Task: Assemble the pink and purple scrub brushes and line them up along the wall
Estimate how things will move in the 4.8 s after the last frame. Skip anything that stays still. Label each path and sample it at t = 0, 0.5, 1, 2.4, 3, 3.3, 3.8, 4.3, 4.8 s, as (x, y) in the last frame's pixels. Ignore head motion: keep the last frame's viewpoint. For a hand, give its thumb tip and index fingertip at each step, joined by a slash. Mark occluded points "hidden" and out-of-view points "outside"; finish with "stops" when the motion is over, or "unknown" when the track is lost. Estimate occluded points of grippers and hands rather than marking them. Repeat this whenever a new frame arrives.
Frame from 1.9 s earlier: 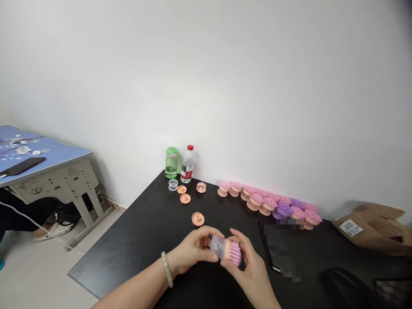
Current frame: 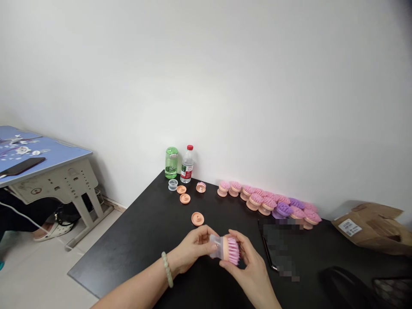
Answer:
pink scrub brush with clear body: (225, 249) (223, 244) (220, 248) (207, 235) (208, 236) (208, 239) (211, 240) (209, 237) (216, 242)
peach round brush cap: (198, 219) (198, 219) (198, 219) (220, 243) (222, 244) (221, 248) (225, 248) (223, 243) (231, 221)
left hand: (221, 248)/(219, 242) (224, 265)/(215, 237) (226, 269)/(220, 241) (216, 249)/(207, 228) (218, 252)/(206, 235) (215, 239)/(206, 238) (221, 262)/(213, 232) (220, 256)/(211, 231) (203, 248)/(214, 229)
right hand: (224, 258)/(228, 233) (225, 249)/(227, 233) (221, 254)/(225, 234) (218, 252)/(220, 231) (216, 253)/(221, 234) (224, 251)/(216, 242) (228, 239)/(220, 232) (217, 246)/(214, 235) (212, 251)/(211, 232)

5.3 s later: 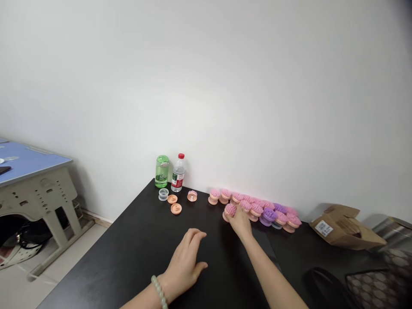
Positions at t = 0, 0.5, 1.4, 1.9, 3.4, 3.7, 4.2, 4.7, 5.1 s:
pink bristle brush head: (192, 196) (192, 196) (204, 243) (217, 269) (216, 273) (221, 263) (220, 260) (208, 250) (153, 203)
clear plastic brush body: (164, 194) (164, 194) (164, 194) (164, 194) (201, 268) (207, 260) (206, 257) (195, 252) (159, 212)
left hand: (199, 265)/(208, 237) (204, 271)/(210, 251) (171, 198)/(167, 189) (167, 193)/(165, 190) (209, 250)/(208, 265) (218, 273)/(214, 257) (215, 267)/(209, 249) (209, 264)/(204, 244) (162, 206)/(154, 202)
right hand: (228, 211)/(232, 206) (202, 207)/(197, 198) (205, 246)/(200, 234) (216, 279)/(215, 256) (210, 279)/(210, 266) (213, 263)/(216, 259) (211, 267)/(217, 252) (213, 255)/(214, 242) (179, 223)/(184, 212)

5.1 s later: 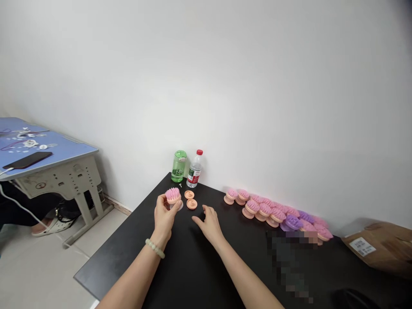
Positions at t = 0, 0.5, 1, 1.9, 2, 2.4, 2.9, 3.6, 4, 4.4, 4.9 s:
pink bristle brush head: (173, 196) (178, 199) (196, 214) (209, 236) (209, 236) (210, 241) (210, 245) (211, 252) (209, 245) stops
clear plastic brush body: (178, 205) (183, 208) (200, 226) (219, 246) (220, 247) (219, 248) (220, 252) (222, 257) (219, 250) stops
peach round brush cap: (192, 204) (196, 211) (226, 247) (226, 254) (227, 254) (230, 255) (230, 258) (231, 261) (228, 255) stops
left hand: (181, 200)/(173, 195) (184, 199)/(181, 199) (203, 218)/(200, 216) (221, 248)/(217, 239) (221, 247)/(218, 239) (222, 254)/(220, 243) (226, 258)/(218, 244) (231, 279)/(218, 250) (228, 266)/(215, 242) stops
right hand: (195, 218)/(199, 207) (190, 214)/(194, 209) (227, 251)/(222, 244) (224, 259)/(227, 243) (224, 259)/(228, 243) (228, 262)/(233, 244) (228, 267)/(231, 243) (226, 264)/(228, 260) (226, 262)/(227, 240) stops

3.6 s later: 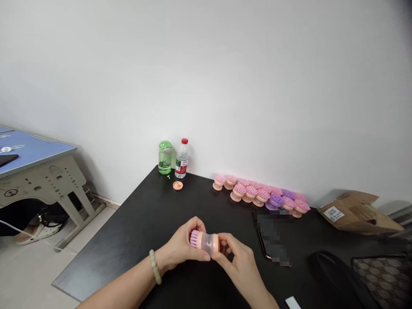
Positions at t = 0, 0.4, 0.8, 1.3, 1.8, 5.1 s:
pink bristle brush head: (196, 239) (193, 233) (194, 233) (194, 234) (194, 233) (228, 184)
clear plastic brush body: (207, 243) (203, 237) (204, 237) (204, 236) (204, 236) (227, 188)
peach round brush cap: (216, 245) (212, 240) (212, 239) (213, 239) (213, 239) (226, 191)
left hand: (214, 262)/(203, 237) (211, 251)/(200, 229) (211, 251)/(200, 229) (212, 251)/(202, 230) (211, 250)/(202, 229) (222, 186)/(219, 180)
right hand: (210, 249)/(213, 245) (211, 247)/(212, 226) (213, 244)/(215, 223) (213, 245)/(215, 224) (211, 246)/(216, 223) (204, 251)/(201, 236)

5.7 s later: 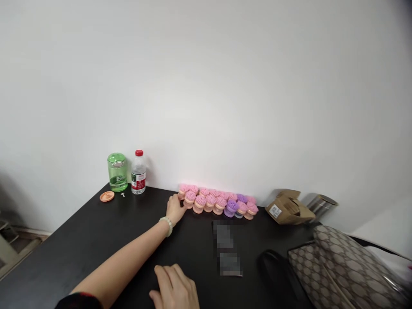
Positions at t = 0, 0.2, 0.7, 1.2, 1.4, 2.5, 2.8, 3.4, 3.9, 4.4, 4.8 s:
pink bristle brush head: (252, 209) (252, 209) (251, 207) (250, 219) (180, 259) (159, 278) (150, 285) (152, 287) stops
clear plastic brush body: (250, 214) (250, 214) (249, 213) (242, 218) (171, 265) hidden hidden hidden hidden hidden (143, 287)
peach round brush cap: (248, 216) (248, 216) (248, 216) (237, 218) (161, 269) hidden hidden hidden hidden hidden hidden
left hand: (189, 200)/(186, 195) (177, 221)/(175, 213) (133, 259)/(132, 242) (133, 264)/(136, 248) (145, 291)/(147, 257) (149, 267)/(152, 279) (150, 279)/(147, 279) (149, 276)/(147, 284) (150, 280)/(148, 286) (143, 279)/(147, 284) (147, 281)/(146, 282)
right hand: (150, 287)/(152, 268) (197, 255)/(192, 242) (246, 202)/(249, 198) (242, 209)/(245, 210) (186, 250)/(184, 247) (150, 293)/(155, 270) outside/(147, 261) outside/(148, 270) outside/(148, 272) outside/(147, 267) (156, 308)/(149, 276)

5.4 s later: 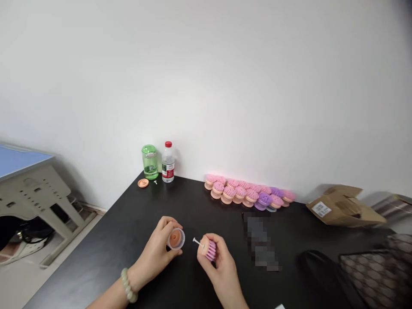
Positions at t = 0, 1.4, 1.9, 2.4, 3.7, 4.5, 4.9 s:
pink bristle brush head: (207, 249) (198, 253) (198, 253) (198, 253) (147, 217) (149, 214) (149, 214)
clear plastic brush body: (177, 239) (184, 255) (185, 254) (177, 240) hidden (137, 212) (137, 212)
peach round brush cap: (174, 238) (194, 259) (194, 258) (216, 245) (156, 228) stops
pink scrub brush with clear body: (275, 203) (275, 203) (275, 203) (275, 203) (275, 203) (273, 201) (280, 213)
left hand: (175, 247)/(182, 231) (194, 277)/(191, 247) (193, 271)/(189, 247) (171, 248)/(181, 234) (144, 206)/(148, 197) (199, 269)/(208, 262) (196, 274)/(206, 267)
right hand: (202, 251)/(204, 239) (189, 289)/(197, 239) (193, 267)/(193, 245) (218, 253)/(218, 243) (167, 226)/(169, 207) (269, 196)/(273, 191) (280, 204)/(285, 201)

